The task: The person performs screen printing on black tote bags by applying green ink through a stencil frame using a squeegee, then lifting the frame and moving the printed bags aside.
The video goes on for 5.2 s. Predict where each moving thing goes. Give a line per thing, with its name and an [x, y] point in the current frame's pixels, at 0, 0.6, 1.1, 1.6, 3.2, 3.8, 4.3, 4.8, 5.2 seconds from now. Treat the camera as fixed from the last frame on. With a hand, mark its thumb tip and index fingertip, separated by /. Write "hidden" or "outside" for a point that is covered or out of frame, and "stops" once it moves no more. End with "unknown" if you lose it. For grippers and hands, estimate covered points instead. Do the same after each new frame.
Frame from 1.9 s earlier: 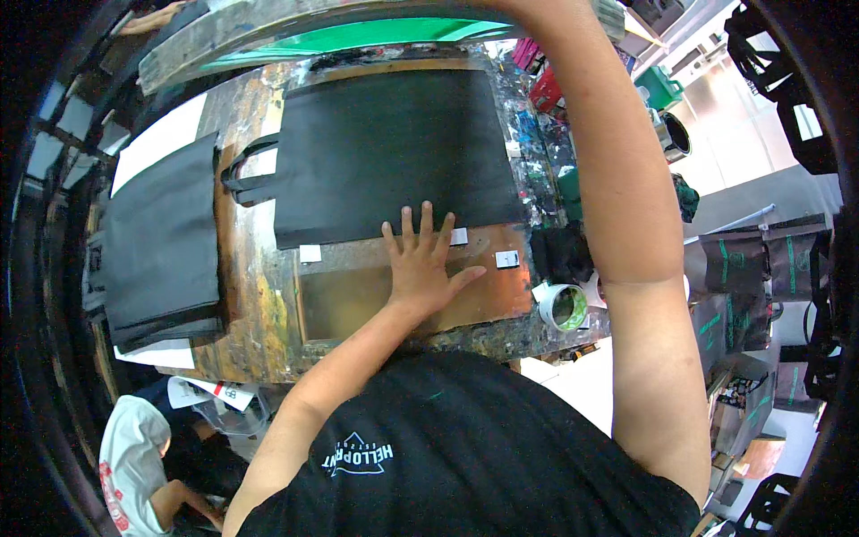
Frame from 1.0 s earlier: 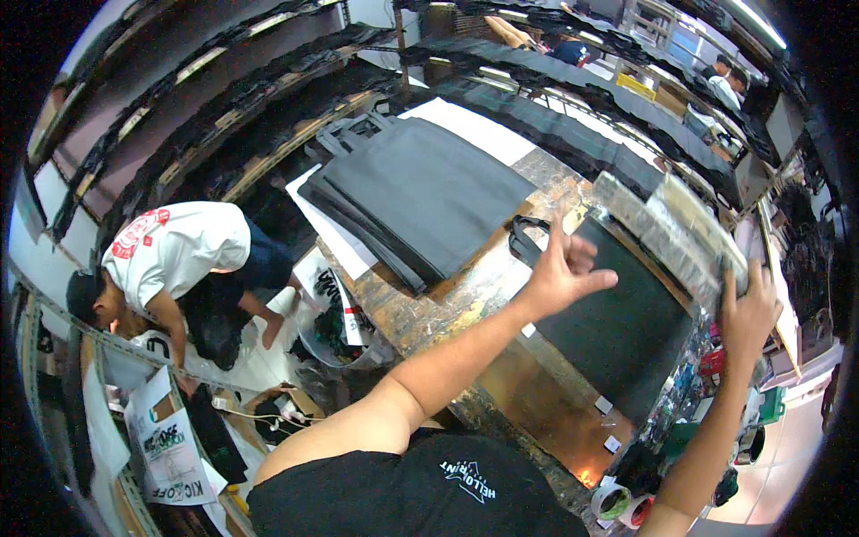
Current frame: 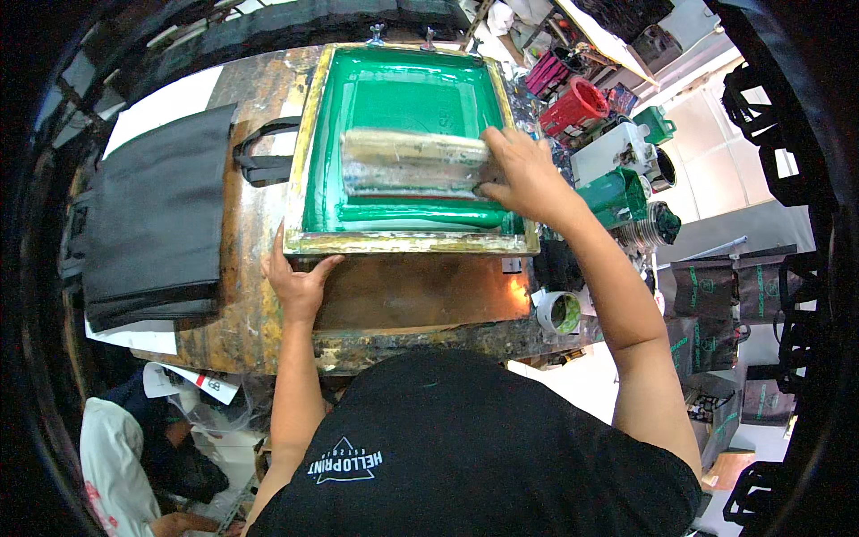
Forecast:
wooden screen printing frame with green mesh: [409, 145] [405, 145] [406, 159] [410, 157] [439, 142] [439, 142] [432, 140] [441, 134] [434, 80]
wooden squeegee: [423, 164] [415, 202] [397, 89] [395, 52] [415, 117] [417, 226] [419, 237] [424, 215] [450, 35]
left hand: [338, 257]/[285, 223] [329, 271]/[281, 236] [333, 286]/[276, 256] [329, 280]/[280, 253] [402, 124]/[360, 111] [404, 241]/[358, 227] [320, 276]/[284, 231] [305, 260]/[256, 230] [278, 114]/[212, 95]
right hand: [489, 188]/[487, 142] [480, 207]/[468, 175] [445, 97]/[436, 66] [431, 61]/[425, 34] [457, 130]/[453, 116] [473, 231]/[467, 220] [464, 256]/[460, 229] [486, 237]/[480, 195] [504, 32]/[548, 32]

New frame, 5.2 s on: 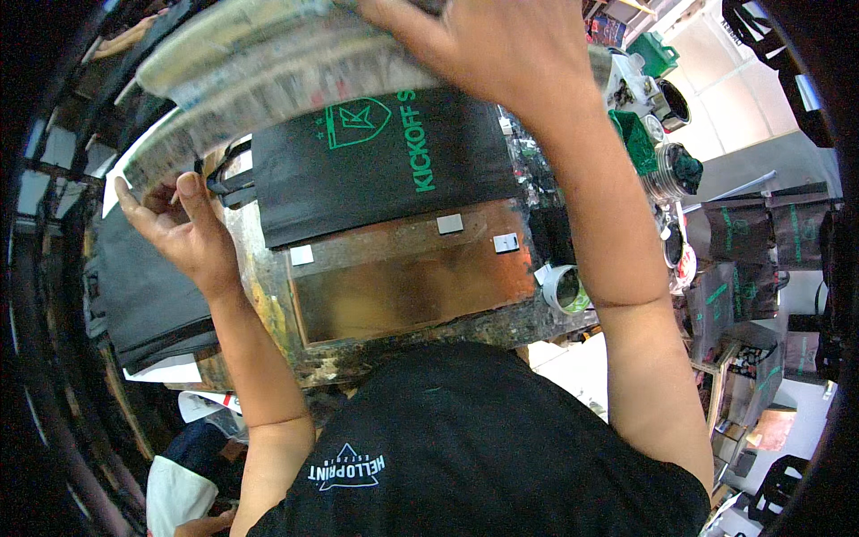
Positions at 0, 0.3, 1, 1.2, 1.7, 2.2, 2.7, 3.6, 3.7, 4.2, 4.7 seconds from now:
wooden screen printing frame with green mesh: [336, 74] [325, 28] [318, 11] [326, 2] [303, 16] [331, 13] [300, 23] [285, 27] [274, 32] [339, 11] [343, 11]
wooden squeegee: [302, 30] outside outside outside outside outside outside outside outside outside outside
black tote bag: [383, 158] [383, 158] [390, 131] [380, 126] [202, 264] outside outside outside outside hidden hidden
black tote bag: [145, 282] [145, 282] [145, 282] [145, 282] [145, 282] [145, 282] [147, 275] [262, 191] [312, 169] [373, 144] [383, 143]
left hand: [196, 172]/[142, 172] [283, 218]/[226, 205] [291, 227]/[258, 208] [259, 198]/[234, 174] [120, 309]/[109, 295] [286, 276]/[278, 272] [219, 233]/[192, 239] [370, 130]/[362, 134] [435, 124]/[418, 122] [419, 205]/[396, 165] [439, 203]/[409, 164]

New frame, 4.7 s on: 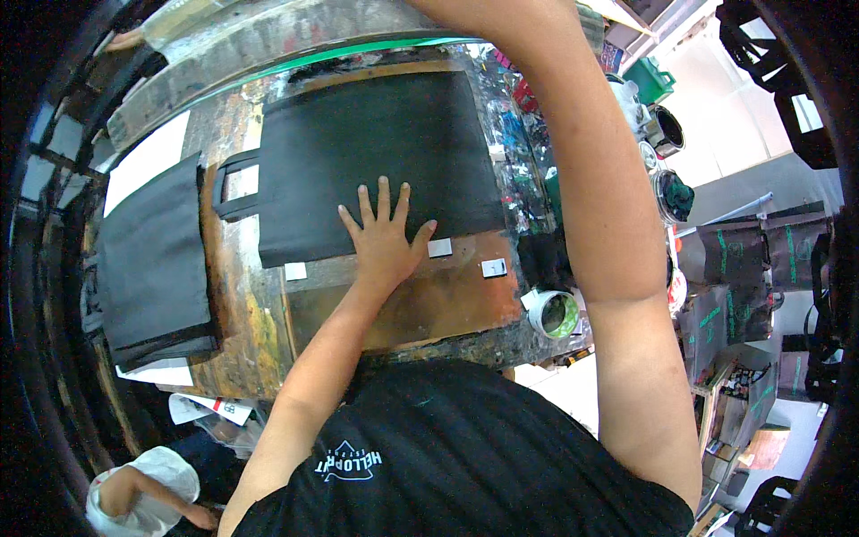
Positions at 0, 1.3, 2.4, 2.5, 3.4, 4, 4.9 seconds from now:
wooden screen printing frame with green mesh: [342, 38] [367, 154] [377, 170] stops
wooden squeegee: [228, 16] [368, 215] [359, 150] [357, 125] [350, 55] [347, 73] [347, 66]
black tote bag: [378, 164] [236, 186] stops
left hand: [430, 225]/[404, 185] [318, 284]/[259, 258] [317, 302]/[263, 271] [317, 304]/[261, 274] [318, 302]/[272, 277] [320, 306]/[265, 267] [317, 301]/[251, 261]
right hand: outside [417, 221]/[399, 179] [403, 154]/[385, 122] [398, 130]/[381, 97] [382, 59]/[373, 34] [382, 67]/[367, 51] [382, 56]/[373, 48]

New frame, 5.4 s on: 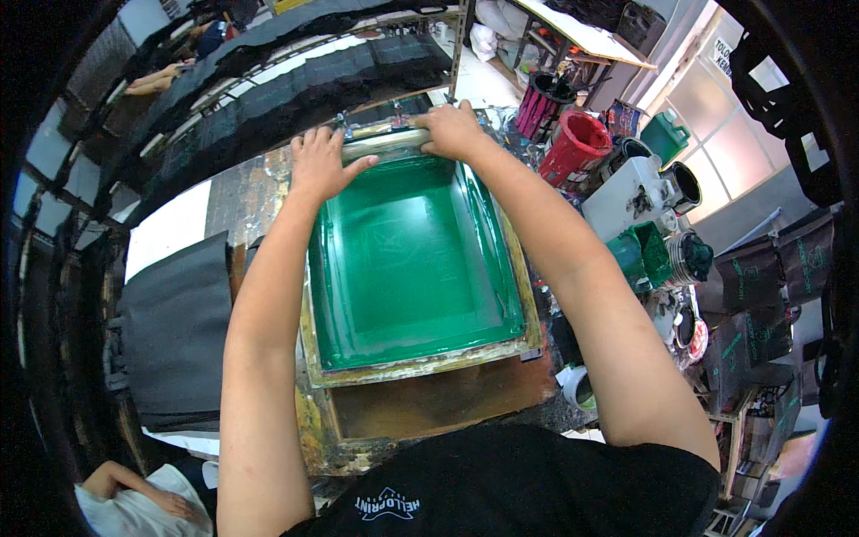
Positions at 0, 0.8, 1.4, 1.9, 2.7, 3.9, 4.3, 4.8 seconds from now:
wooden screen printing frame with green mesh: [413, 255] [413, 255] [413, 255] [413, 255] [411, 259] [412, 249] [372, 192] [369, 125]
wooden squeegee: [385, 144] [395, 178] [412, 282] [421, 336] [422, 352] [405, 326] [346, 187] [277, 104]
left hand: [374, 160]/[340, 131] [381, 194]/[337, 188] [394, 302]/[347, 294] [401, 355]/[357, 348] [373, 387]/[328, 344] [313, 363]/[255, 334] [222, 272]/[180, 258] [331, 338]/[285, 316]
right hand: [429, 145]/[413, 126] [441, 182]/[435, 164] [465, 280]/[460, 262] [484, 331]/[470, 314] [473, 361]/[449, 344] [471, 324]/[454, 296] [384, 150]/[452, 122] outside/[448, 25]

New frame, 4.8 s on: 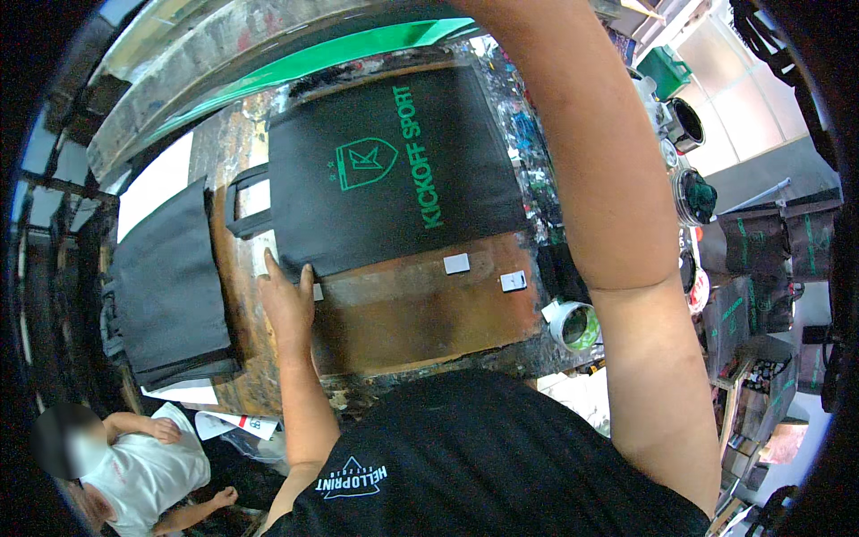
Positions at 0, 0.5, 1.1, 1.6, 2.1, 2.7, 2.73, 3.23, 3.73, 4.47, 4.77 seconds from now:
wooden screen printing frame with green mesh: [322, 47] [315, 49] [308, 56] [294, 56] [299, 48] [309, 50] [312, 51] [307, 52] [319, 45] [312, 57] [322, 56]
wooden squeegee: [201, 30] outside [252, 4] outside outside outside outside outside outside [153, 75] [264, 145]
black tote bag: [393, 168] [393, 174] [274, 271] [204, 340] outside outside outside outside hidden hidden hidden
black tote bag: [168, 285] [168, 285] [168, 285] [168, 285] [169, 301] [170, 289] [170, 288] [208, 250] [379, 179] [385, 177] [236, 202]
left hand: [308, 271]/[262, 253] [303, 266]/[266, 245] [168, 280]/[162, 271] [150, 383]/[130, 383] [233, 248]/[214, 249] [209, 258]/[196, 270] [206, 259]/[195, 271] [266, 216]/[260, 217] [435, 217]/[412, 183] [437, 248]/[410, 206] [373, 212]/[322, 181]

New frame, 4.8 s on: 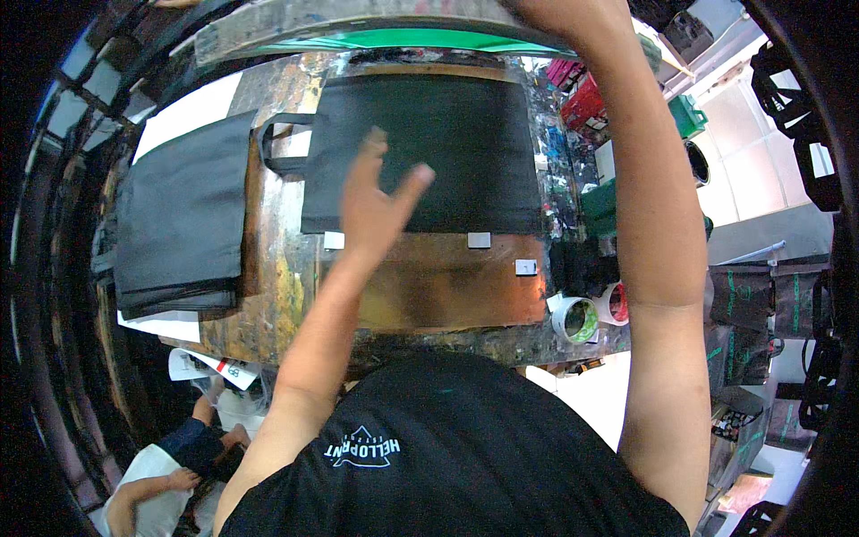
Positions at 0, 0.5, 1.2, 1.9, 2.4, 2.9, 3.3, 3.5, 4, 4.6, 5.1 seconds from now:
wooden screen printing frame with green mesh: [416, 27] [413, 145] [416, 148] [419, 155] [429, 146] [429, 146] [429, 146] [429, 146] [429, 146] [429, 146] [424, 153]
wooden squeegee: [367, 72] [414, 177] [415, 185] [409, 60] [407, 56] [419, 62] [421, 77] [418, 96] [420, 179] [420, 230] [419, 243]
left hand: [419, 173]/[377, 135] [348, 255]/[302, 224] [351, 273]/[298, 236] [344, 279]/[292, 249] [349, 196]/[305, 142] [403, 70]/[367, 58] [400, 87]/[359, 79] [399, 106]/[356, 94] [397, 193]/[351, 183] [387, 251]/[355, 217] [337, 273]/[301, 240]
right hand: outside [485, 198]/[473, 158] [477, 200]/[462, 162] [446, 71]/[440, 40] [451, 56]/[439, 42] [459, 76]/[461, 60] [460, 93]/[463, 76] [469, 110]/[462, 96] [477, 189]/[475, 174] [480, 236]/[466, 206] [464, 265]/[445, 239]

